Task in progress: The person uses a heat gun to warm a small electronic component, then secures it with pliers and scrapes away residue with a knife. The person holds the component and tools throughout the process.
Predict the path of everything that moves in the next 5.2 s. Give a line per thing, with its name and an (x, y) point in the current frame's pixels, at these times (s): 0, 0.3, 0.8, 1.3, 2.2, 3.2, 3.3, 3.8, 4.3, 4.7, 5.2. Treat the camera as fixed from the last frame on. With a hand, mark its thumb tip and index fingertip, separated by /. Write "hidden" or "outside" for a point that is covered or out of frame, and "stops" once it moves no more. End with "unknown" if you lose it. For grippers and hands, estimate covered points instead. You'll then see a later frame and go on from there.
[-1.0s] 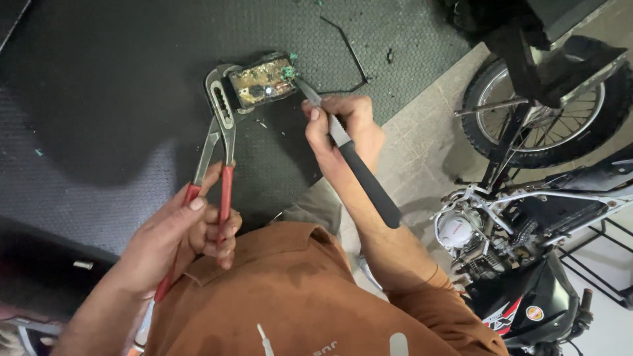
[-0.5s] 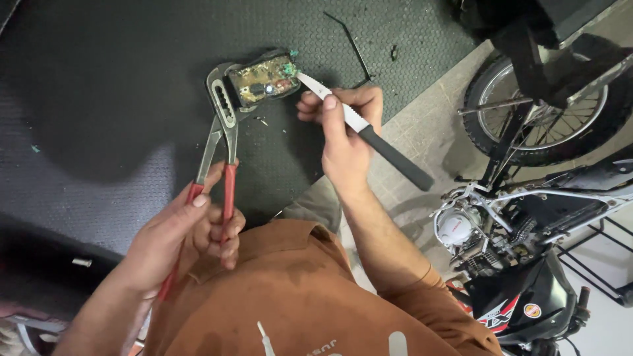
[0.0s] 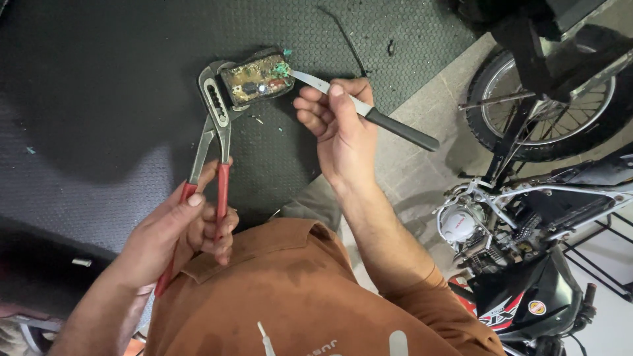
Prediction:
red-handled pliers: (213, 155) (209, 155) (208, 157) (199, 164) (174, 168) (173, 183) stops
black-handled knife: (365, 110) (359, 109) (356, 129) (365, 101) (319, 108) (325, 102) (328, 108) (319, 166) (299, 191) (289, 191) (282, 191)
small electronic module with exposed circuit board: (257, 78) (251, 79) (257, 81) (250, 91) (223, 105) (214, 120) (209, 130) (156, 163) (113, 196) (98, 206) (90, 217)
left hand: (197, 194)/(225, 167) (198, 193)/(222, 163) (192, 194)/(212, 166) (183, 201)/(211, 171) (169, 216)/(182, 190) (207, 146)/(177, 114) (204, 158)/(170, 127) (156, 204)/(126, 136) (96, 238)/(91, 164) (79, 256)/(82, 177) (70, 267)/(78, 198)
right hand: (339, 89)/(337, 88) (335, 90)/(333, 89) (327, 101)/(331, 98) (346, 87)/(332, 83) (314, 132)/(317, 122) (334, 113)/(335, 96) (336, 118)/(340, 101) (327, 181)/(329, 160) (307, 208)/(307, 183) (302, 206)/(302, 185) (297, 207)/(294, 187)

